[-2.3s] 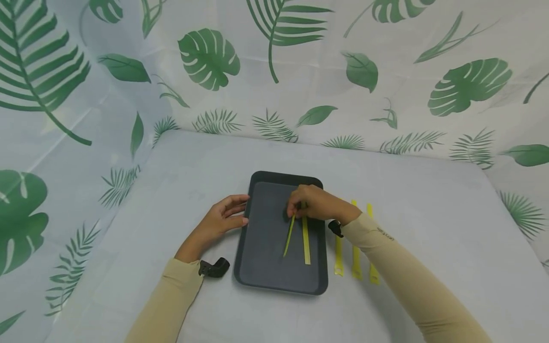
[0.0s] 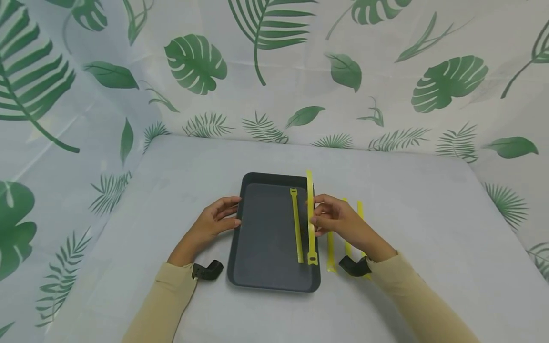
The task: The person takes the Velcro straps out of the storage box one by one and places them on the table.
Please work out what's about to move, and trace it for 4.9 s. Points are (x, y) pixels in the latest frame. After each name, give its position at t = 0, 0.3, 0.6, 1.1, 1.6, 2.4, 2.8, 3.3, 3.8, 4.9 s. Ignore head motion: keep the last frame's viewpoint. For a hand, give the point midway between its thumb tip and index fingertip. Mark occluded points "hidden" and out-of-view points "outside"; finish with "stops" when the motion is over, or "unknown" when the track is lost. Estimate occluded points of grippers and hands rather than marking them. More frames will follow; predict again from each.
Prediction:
yellow Velcro strap: (311, 217) (321, 219) (331, 220) (346, 220) (360, 225) (378, 236) (381, 242) (377, 242) stops
right hand: (318, 212) (328, 215) (337, 216) (350, 216) (366, 223) (385, 232) (387, 238) (383, 237) (387, 234) (357, 211)

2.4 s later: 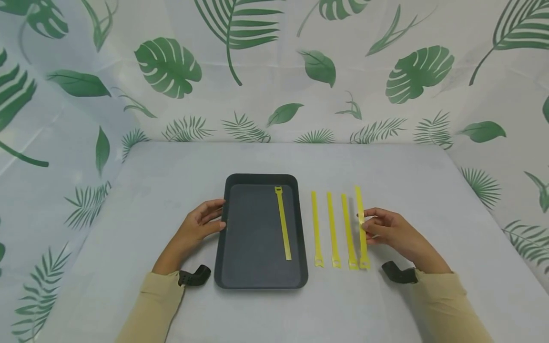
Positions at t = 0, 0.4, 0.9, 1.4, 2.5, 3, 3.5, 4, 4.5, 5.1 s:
right hand: (368, 223) (370, 228) (366, 228) (370, 225) (339, 204) (328, 202) (316, 201) (303, 202) (293, 200) (286, 208)

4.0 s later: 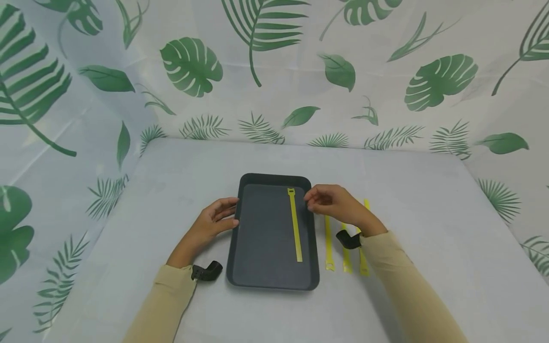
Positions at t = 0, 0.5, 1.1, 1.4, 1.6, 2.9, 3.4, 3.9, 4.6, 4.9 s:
yellow Velcro strap: (295, 224) (295, 224) (295, 224) (295, 224) (296, 224) (291, 222) (289, 203) (301, 209) (317, 215) (325, 217)
right hand: (317, 205) (306, 202) (299, 210) (300, 213) (302, 214) (296, 213) (298, 213) (307, 210) (324, 215) (332, 216)

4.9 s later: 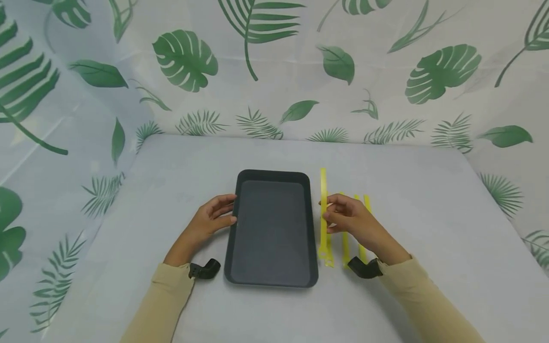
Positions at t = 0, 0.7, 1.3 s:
yellow Velcro strap: (323, 214) (341, 218) (358, 222)
right hand: (331, 212) (350, 215) (367, 219)

